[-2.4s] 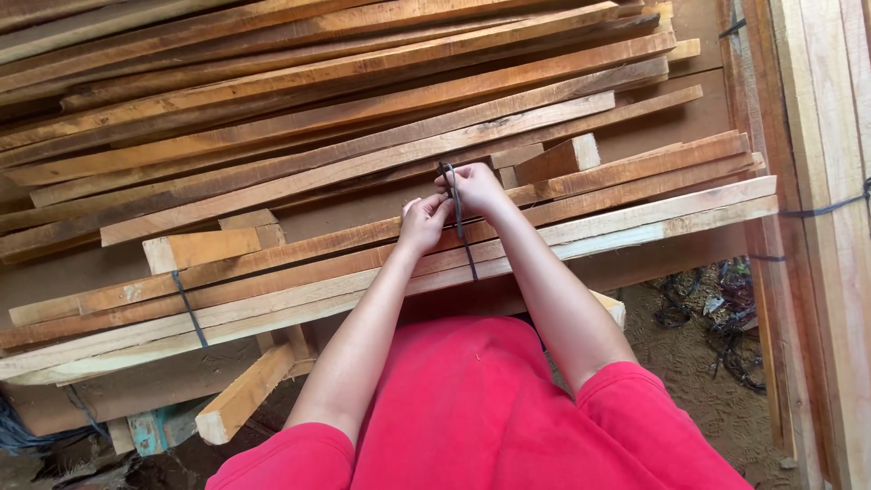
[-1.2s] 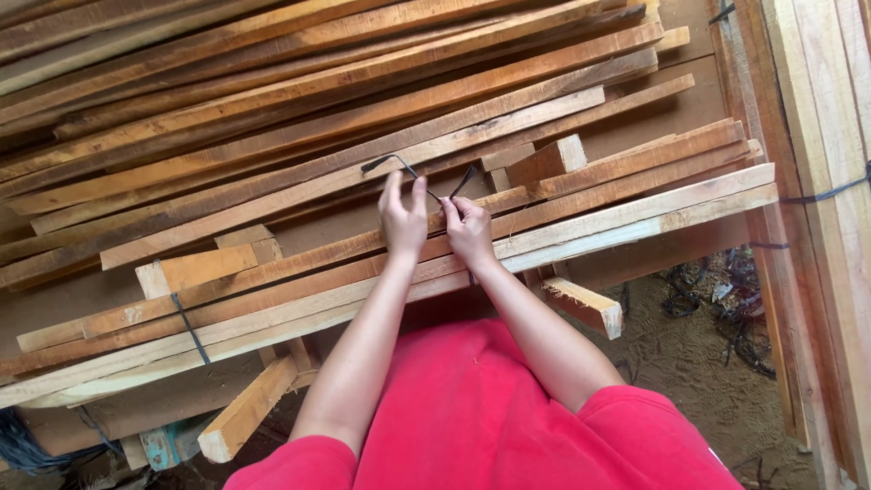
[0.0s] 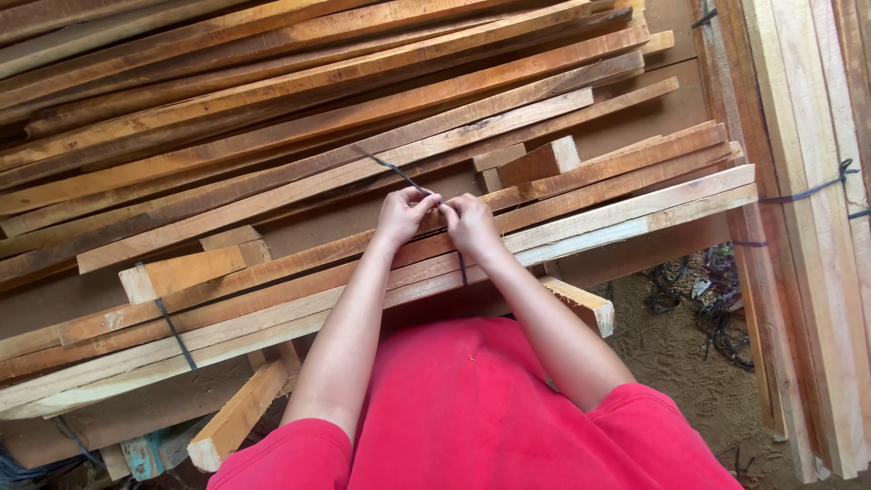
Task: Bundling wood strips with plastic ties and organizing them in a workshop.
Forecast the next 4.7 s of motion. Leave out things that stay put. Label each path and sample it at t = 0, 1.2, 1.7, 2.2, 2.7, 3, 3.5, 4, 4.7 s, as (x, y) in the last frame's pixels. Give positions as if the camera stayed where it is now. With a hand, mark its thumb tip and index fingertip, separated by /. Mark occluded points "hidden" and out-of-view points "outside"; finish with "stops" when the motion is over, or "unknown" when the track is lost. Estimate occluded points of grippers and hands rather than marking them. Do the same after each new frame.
black plastic tie: (433, 199) (439, 193) (436, 213) (435, 205) (428, 223) (436, 223) (439, 222) (441, 218) (438, 224)
left hand: (438, 200)/(438, 201) (436, 186)/(441, 200) (428, 182)/(436, 196) (422, 182)/(432, 193) (423, 183)/(429, 192) (437, 209)/(436, 220) (437, 203)/(438, 218) (435, 194)/(441, 210) (436, 196)/(441, 210)
right hand: (443, 209)/(441, 211) (441, 200)/(437, 213) (443, 238)/(447, 249) (446, 188)/(443, 207) (435, 245)/(436, 257) (440, 243)/(442, 258) (441, 253)/(440, 251) (449, 236)/(450, 244) (444, 242)/(444, 261)

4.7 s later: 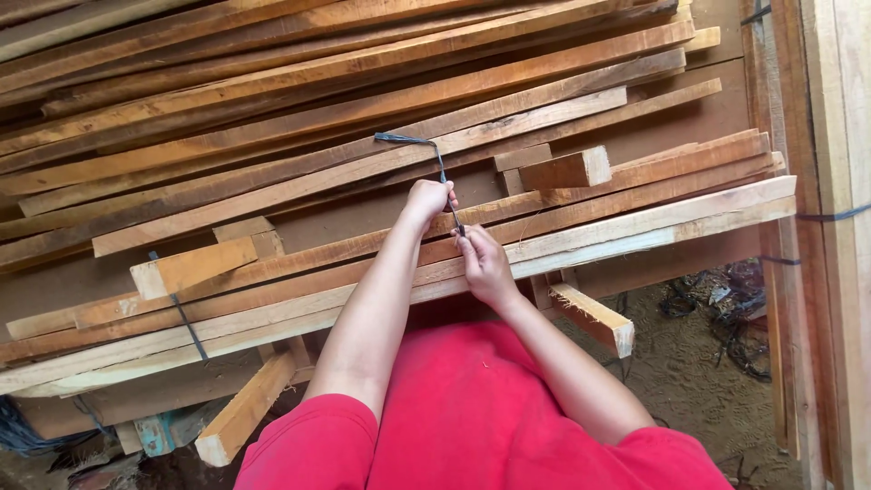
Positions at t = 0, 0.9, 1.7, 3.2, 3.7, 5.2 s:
black plastic tie: (455, 216) (455, 210) (457, 205) (453, 198) (441, 191) (457, 199)
left hand: (452, 185)/(457, 200) (459, 217)/(458, 208) (454, 204)/(454, 203) (451, 191)/(446, 192) (440, 182)/(442, 183) (447, 208)/(449, 202)
right hand: (461, 237)/(460, 257) (450, 249)/(449, 251) (465, 182)/(455, 205) (452, 199)/(446, 196) (445, 201)/(443, 196) (456, 199)/(453, 202)

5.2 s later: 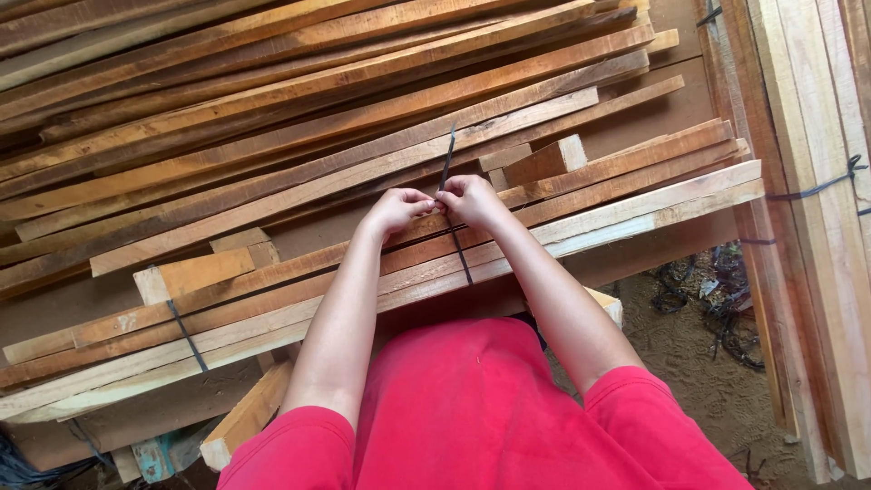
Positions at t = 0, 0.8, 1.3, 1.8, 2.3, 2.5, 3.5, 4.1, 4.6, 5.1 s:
left hand: (431, 208)/(433, 202) (434, 203)/(436, 203) (439, 202)/(440, 202) (433, 192)/(432, 190) (431, 179)/(438, 193) (428, 175)/(435, 190) (425, 178)/(442, 192) (439, 178)/(445, 189) (432, 175)/(440, 187) (400, 186)/(399, 202)
right hand: (440, 198)/(437, 201) (444, 203)/(440, 201) (438, 215)/(447, 214) (448, 208)/(447, 206) (444, 207)/(446, 204) (443, 204)/(452, 204) (450, 208)/(446, 215) (454, 207)/(450, 211) (448, 223)/(447, 231) (442, 211)/(447, 204)

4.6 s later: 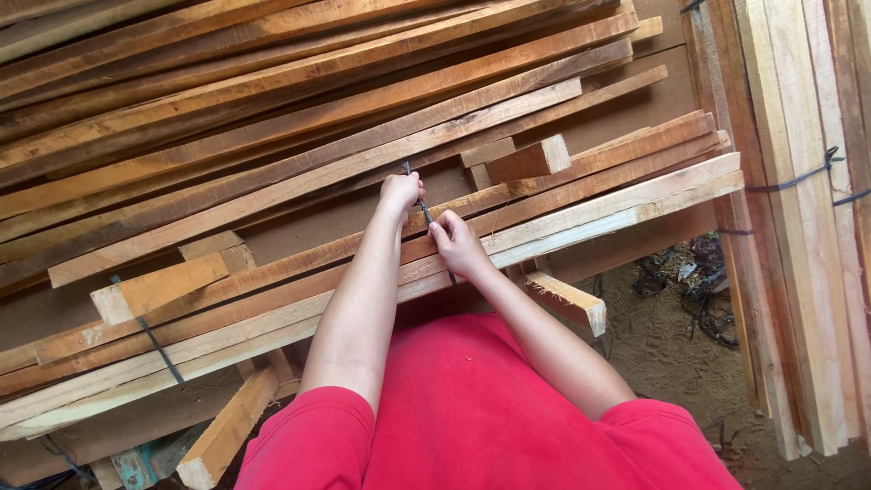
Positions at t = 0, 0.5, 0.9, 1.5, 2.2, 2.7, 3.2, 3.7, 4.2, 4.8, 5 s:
bundle of wood strips: (377, 269) (377, 269) (383, 278) (385, 281) (378, 288) (376, 280) (375, 283) (370, 282) (367, 278) (365, 295) (371, 307)
black plastic tie: (426, 214) (412, 223) (412, 223) (412, 223) (412, 223) (412, 223) (412, 223) (412, 223) (412, 223) (418, 252) (428, 294)
left hand: (416, 176)/(424, 188) (383, 190)/(383, 205) (339, 232)/(339, 252) (341, 237)/(340, 252) (346, 237)/(335, 255) (360, 263)/(334, 240) (359, 261)/(337, 238) (362, 261)/(340, 238) (364, 332)/(378, 352) (292, 323)/(340, 323) (276, 372)/(325, 334)
right hand: (433, 226)/(432, 234) (426, 216)/(431, 208) (414, 230)/(430, 211) (414, 230)/(431, 214) (419, 226)/(430, 214) (382, 241)/(385, 220) (368, 248)/(382, 229) (355, 248)/(385, 242) (351, 273)/(381, 248) (354, 296)/(371, 248) (359, 321)/(367, 262)

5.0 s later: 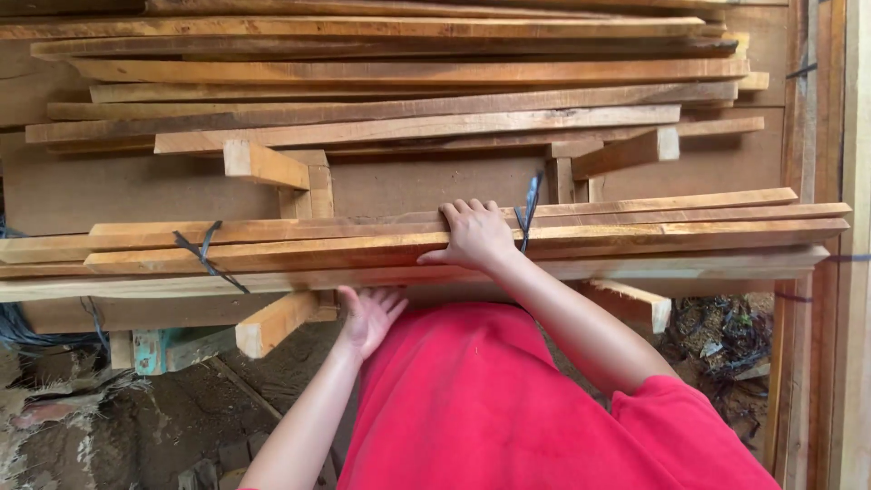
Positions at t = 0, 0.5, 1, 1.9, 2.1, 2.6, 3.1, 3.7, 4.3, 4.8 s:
bundle of wood strips: (435, 252) (426, 245) (426, 238) (437, 198) (439, 201) (438, 204) (428, 199) (437, 199) (434, 214) (433, 244)
black plastic tie: (525, 223) (512, 193) (501, 139) (526, 167) (529, 170) (526, 183) (519, 171) (525, 162) (534, 187) (529, 173)
left hand: (332, 285)/(375, 274) (318, 275)/(362, 270) (325, 265)/(372, 268) unknown
right hand: (423, 260)/(443, 209) (419, 250)/(437, 206) (425, 225)/(440, 205) (424, 222)/(429, 166) (425, 222)/(440, 158) (432, 233)/(449, 178) (420, 228)/(425, 158) (406, 201)/(429, 168) (427, 244)/(427, 187) (424, 249)/(430, 212)

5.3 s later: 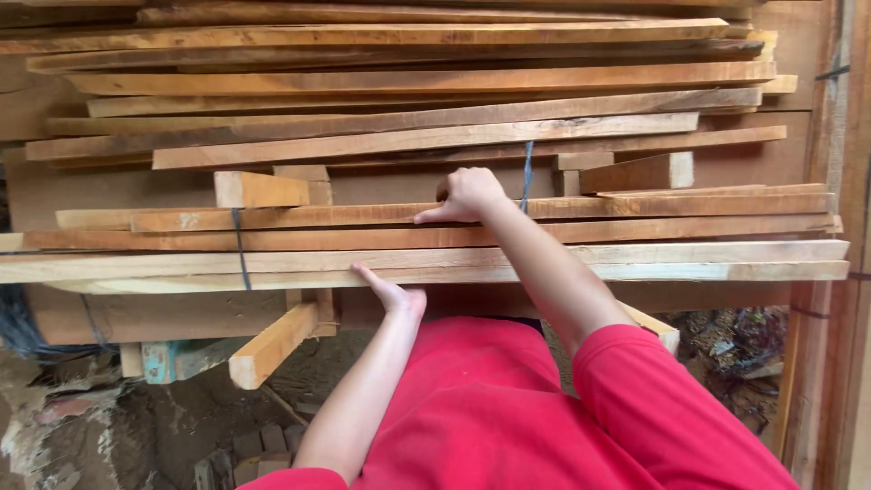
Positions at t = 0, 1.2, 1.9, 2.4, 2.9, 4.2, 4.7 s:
bundle of wood strips: (441, 245) (446, 246) (448, 247) (437, 246) (428, 243) (443, 342) (575, 419)
black plastic tie: (525, 195) (518, 204) (546, 202) (518, 179) (519, 165) (666, 320) outside
left hand: (348, 261)/(374, 261) (341, 267)/(359, 270) (333, 269)/(350, 272) (328, 269)/(347, 274) (325, 258)/(349, 255) (278, 414)/(316, 324) (353, 477)/(368, 319)
right hand: (417, 222)/(440, 203) (458, 284)/(457, 218) (458, 216)/(481, 202) (437, 225)/(463, 211) (436, 213)/(457, 208) (471, 351)/(496, 297) (670, 479)/(706, 408)

